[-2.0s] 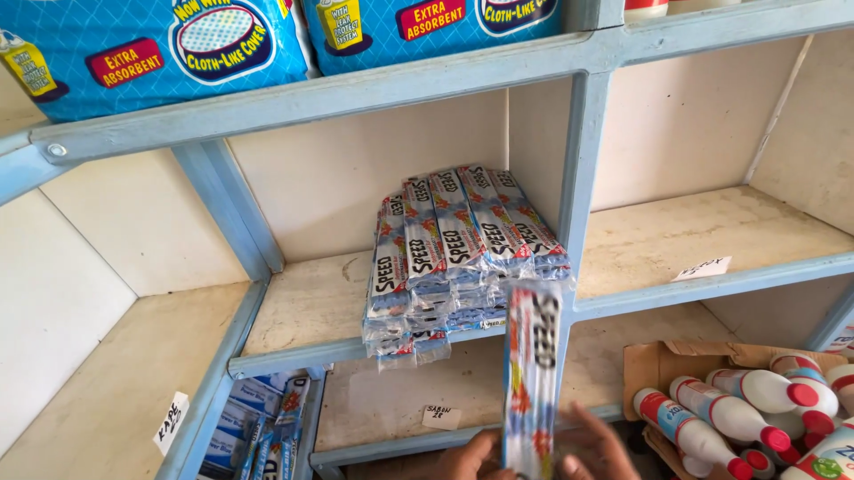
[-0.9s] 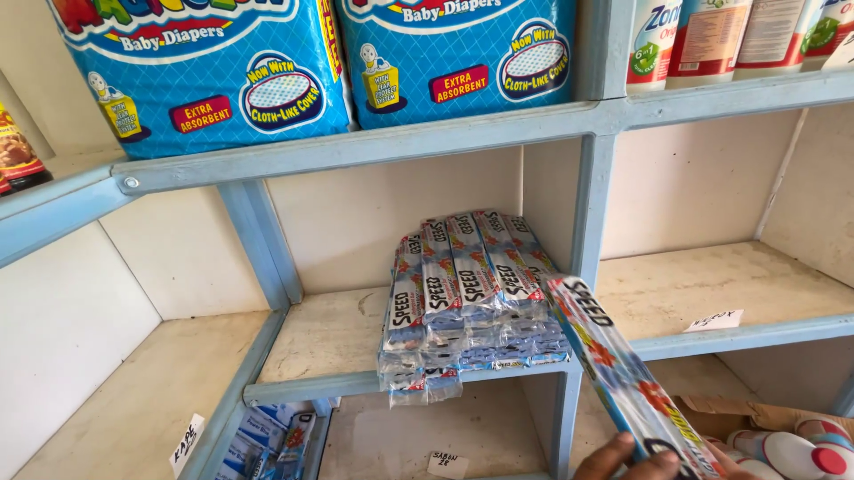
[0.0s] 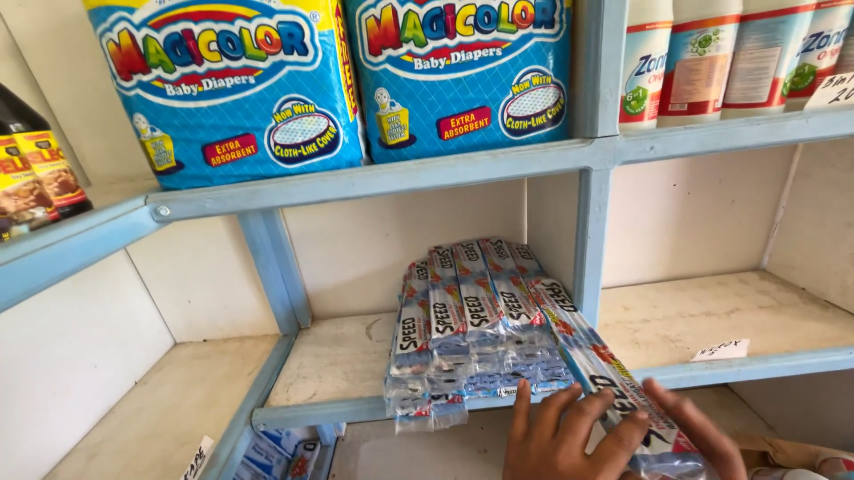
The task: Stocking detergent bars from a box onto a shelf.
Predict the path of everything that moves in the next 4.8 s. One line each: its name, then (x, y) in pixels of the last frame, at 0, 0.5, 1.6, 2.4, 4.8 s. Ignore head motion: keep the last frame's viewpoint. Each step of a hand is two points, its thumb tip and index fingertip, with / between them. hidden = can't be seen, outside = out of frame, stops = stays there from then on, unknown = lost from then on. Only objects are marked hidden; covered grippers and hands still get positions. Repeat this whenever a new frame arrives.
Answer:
Speed detergent bar pack: (600, 373) (546, 285) (527, 266) (512, 267) (512, 267)
left hand: (651, 464)/(636, 417) (575, 355)/(558, 315) (500, 344)/(509, 305) outside unknown
right hand: (628, 416)/(619, 378) (595, 347)/(607, 302) (502, 348)/(523, 295) outside unknown

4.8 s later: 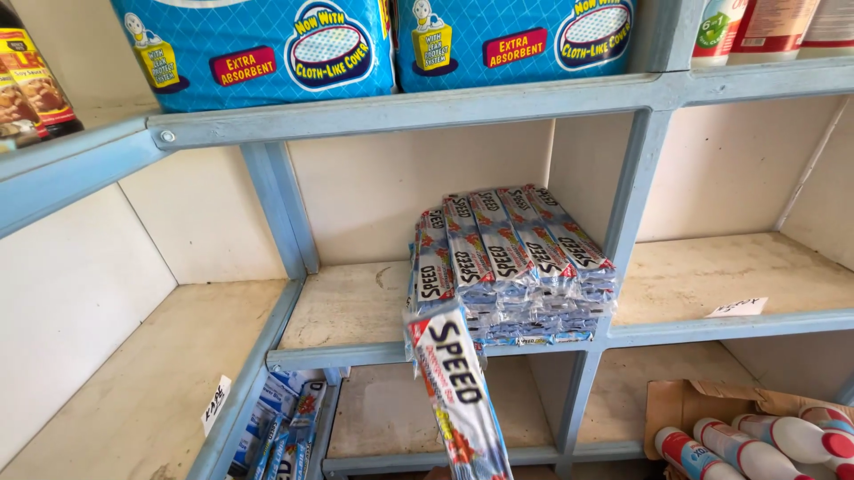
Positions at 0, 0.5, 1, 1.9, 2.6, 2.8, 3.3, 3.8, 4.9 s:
Speed detergent bar pack: hidden hidden (602, 346) (616, 293) (578, 232) (578, 264) stops

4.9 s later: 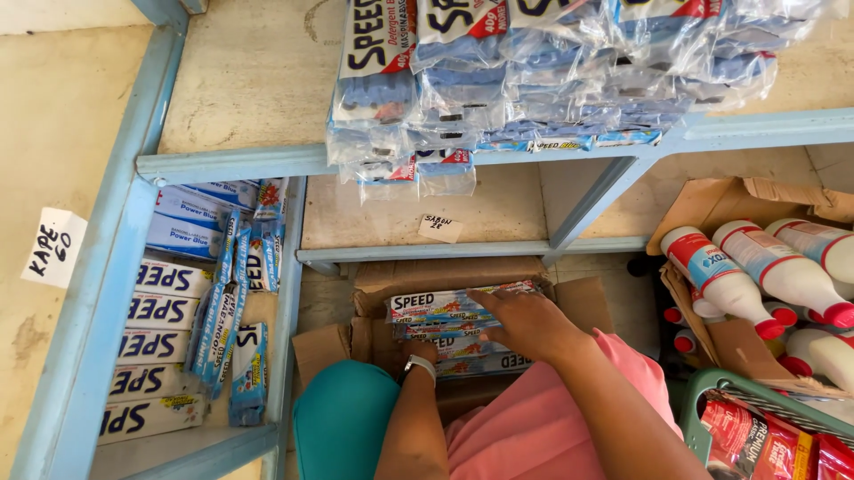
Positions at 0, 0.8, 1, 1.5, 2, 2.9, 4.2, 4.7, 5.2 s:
blue Speed detergent bar pack: hidden (469, 342) (453, 341) outside (624, 422) outside hidden outside outside
left hand: (433, 345)/(428, 339) (450, 315)/(433, 301) (436, 319)/(415, 295) unknown
right hand: (482, 337)/(470, 288) (492, 330)/(470, 280) (491, 347)/(472, 314) (470, 426)/(427, 407) (578, 249)/(577, 207) (727, 150)/(773, 83) (487, 345)/(479, 308) (487, 356)/(474, 315) (472, 465)/(444, 425)

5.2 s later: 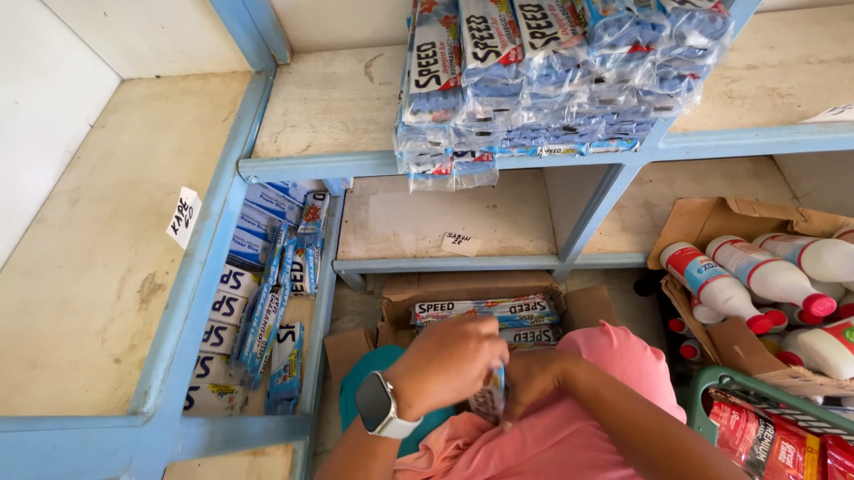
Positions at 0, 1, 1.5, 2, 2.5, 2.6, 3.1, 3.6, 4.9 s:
white and blue Speed detergent bar: (491, 387) (539, 238) (553, 226) (591, 190) (570, 143) (581, 124) outside outside outside
right hand: (505, 432)/(477, 402) (556, 308)/(476, 294) (583, 210)/(484, 244) (630, 135)/(517, 176) (606, 90)/(503, 122) (608, 82)/(502, 113) (598, 167)/(587, 129) (534, 101)/(573, 27) (503, 306)/(498, 269)

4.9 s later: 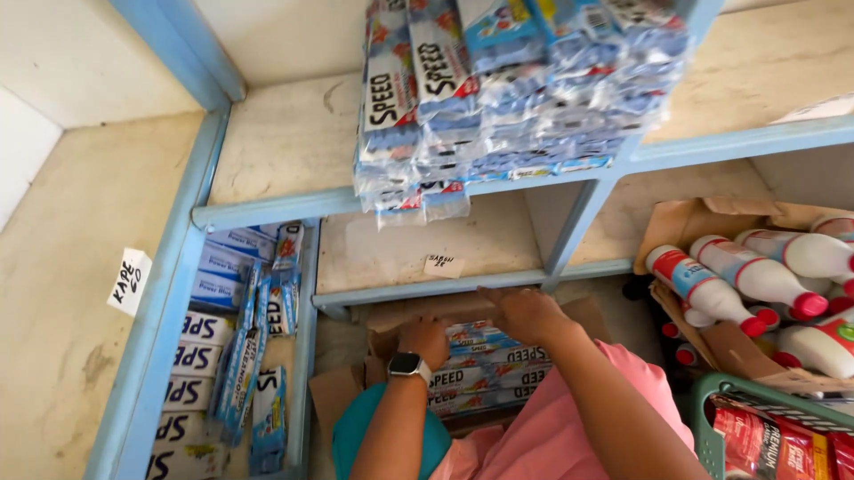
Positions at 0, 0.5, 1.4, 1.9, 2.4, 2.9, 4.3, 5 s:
blue Speed detergent bar pack: hidden hidden (488, 337) (565, 309) (609, 269) (656, 197) outside outside
left hand: (446, 339)/(447, 326) (467, 346)/(464, 329) (463, 347)/(462, 338) (507, 343)/(507, 336) unknown
right hand: (490, 326)/(481, 288) (485, 325)/(472, 286) (519, 252)/(518, 229) (614, 317)/(654, 275) (615, 259)/(605, 218) (737, 33)/(591, 55) outside outside

